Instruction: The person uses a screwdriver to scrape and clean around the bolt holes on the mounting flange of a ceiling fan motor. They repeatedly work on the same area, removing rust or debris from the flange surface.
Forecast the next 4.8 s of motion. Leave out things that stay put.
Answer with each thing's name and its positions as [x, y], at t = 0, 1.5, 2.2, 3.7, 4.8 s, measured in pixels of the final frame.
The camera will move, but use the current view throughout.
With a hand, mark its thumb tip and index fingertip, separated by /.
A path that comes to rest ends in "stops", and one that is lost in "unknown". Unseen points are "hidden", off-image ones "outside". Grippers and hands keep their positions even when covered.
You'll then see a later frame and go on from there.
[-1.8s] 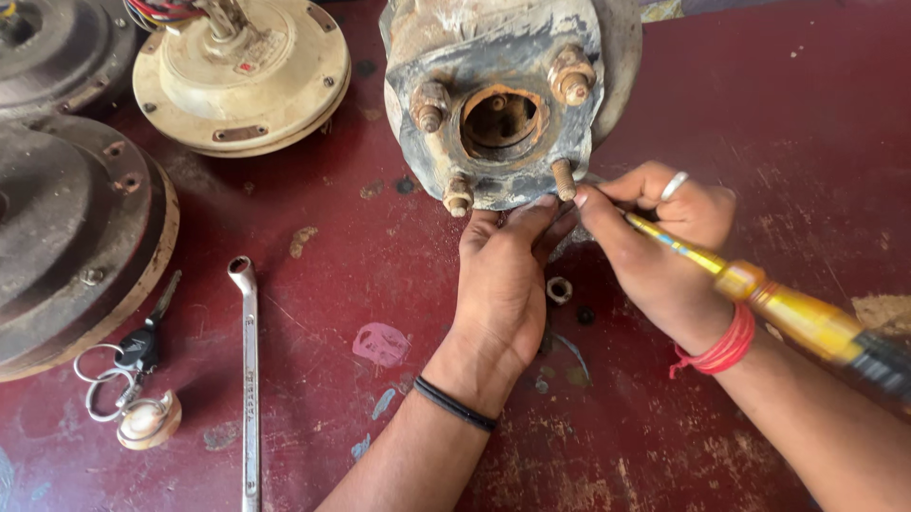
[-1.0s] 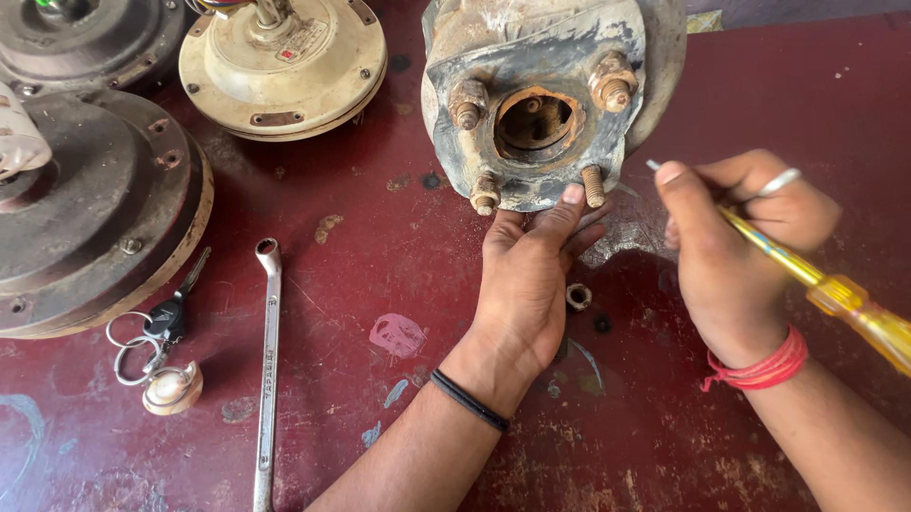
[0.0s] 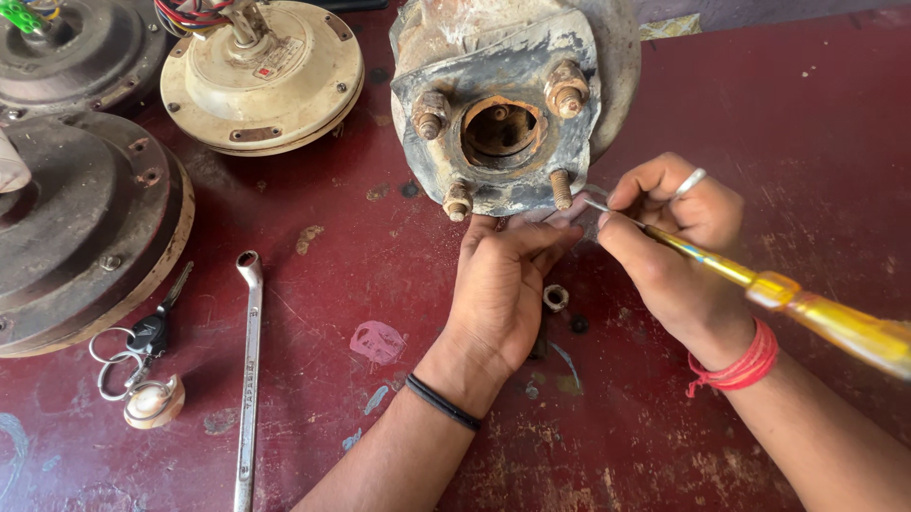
yellow-handled screwdriver: [772, 292] [757, 291] [789, 204] [777, 204] [796, 226]
left hand: [556, 226]/[537, 172] [538, 227]/[535, 189] [534, 205]/[540, 176] stops
right hand: [609, 211]/[619, 204] [607, 201]/[611, 207] [617, 189]/[616, 210] [595, 197]/[596, 214] [608, 193]/[604, 215]

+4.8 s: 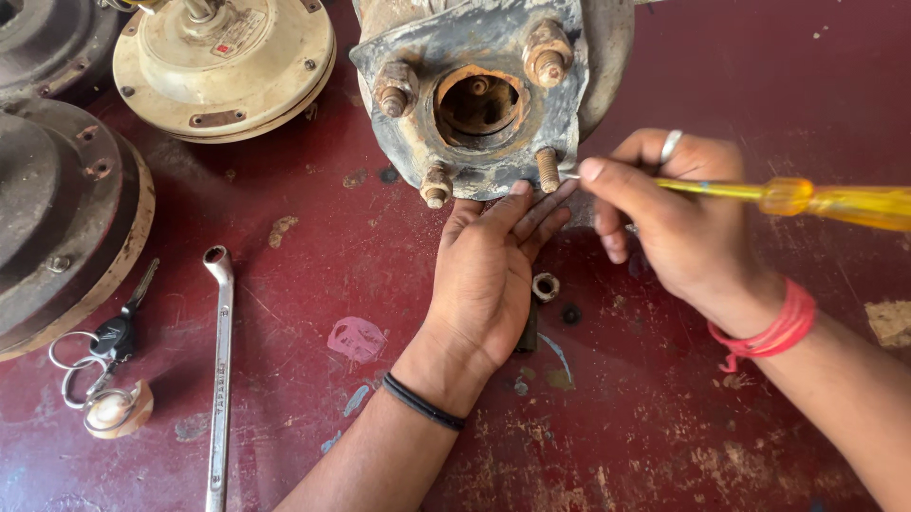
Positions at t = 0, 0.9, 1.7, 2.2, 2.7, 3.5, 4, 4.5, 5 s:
yellow-handled screwdriver: [786, 196] [788, 202] [780, 215] [776, 196] [777, 187] [785, 195] [802, 227] [750, 272] [756, 271]
right hand: [591, 169]/[588, 193] [592, 170]/[589, 193] [590, 174]/[589, 203] [597, 171]/[593, 198] [594, 175]/[589, 199] [591, 172]/[595, 201] [604, 156]/[607, 184] [585, 176]/[592, 182] [589, 172]/[601, 190]

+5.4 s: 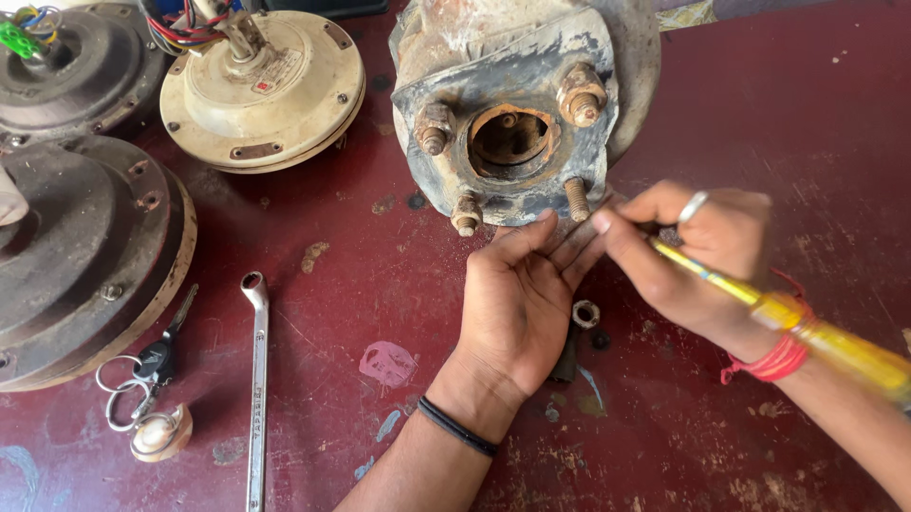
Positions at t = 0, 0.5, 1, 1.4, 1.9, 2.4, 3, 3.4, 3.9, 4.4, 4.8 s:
yellow-handled screwdriver: [777, 311] [771, 320] [777, 322] [803, 328] [787, 325] [741, 284] [814, 218] outside [821, 206] [778, 111] [781, 129]
left hand: [542, 213]/[570, 196] [538, 212]/[568, 196] [540, 213]/[576, 196] [559, 229]/[566, 184] [554, 226]/[564, 188] [566, 225]/[560, 220] [464, 238]/[409, 207] [447, 222]/[414, 224] [574, 241]/[569, 236] [528, 234]/[530, 245] [513, 231]/[530, 225]
right hand: [607, 207]/[620, 220] [606, 210]/[627, 228] [612, 211]/[628, 225] [641, 190]/[656, 192] [625, 192]/[640, 200] [639, 168]/[654, 179] [708, 138]/[729, 148] [706, 206]/[669, 224] [680, 169]/[715, 169] [802, 104]/[799, 69] [797, 142]/[806, 93]

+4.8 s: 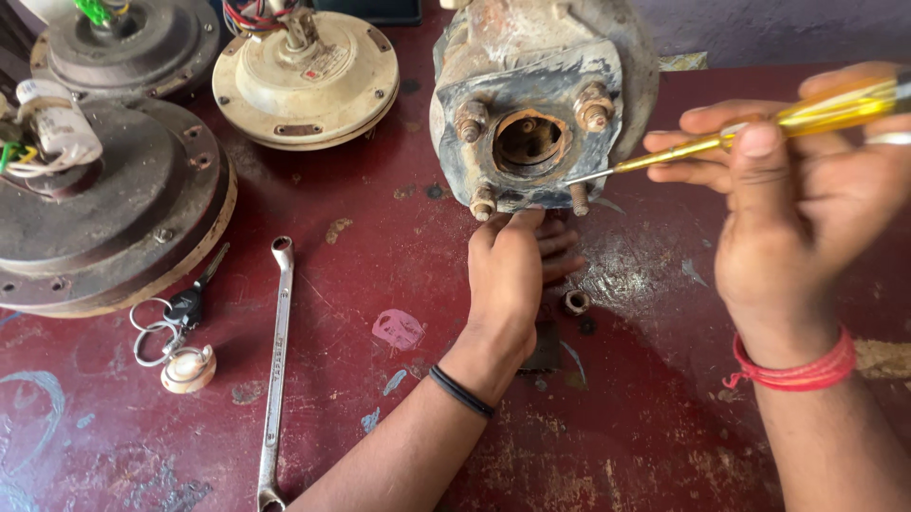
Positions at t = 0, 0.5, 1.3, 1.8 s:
yellow-handled screwdriver: [747, 135] [792, 143] [743, 161] [726, 158]
left hand: [530, 211]/[543, 211] [525, 194]/[538, 189] [527, 199]/[536, 192] [548, 194]/[547, 183]
right hand: [756, 143]/[767, 112] [774, 125]/[816, 103] [717, 155]/[780, 127] [687, 166]/[727, 115]

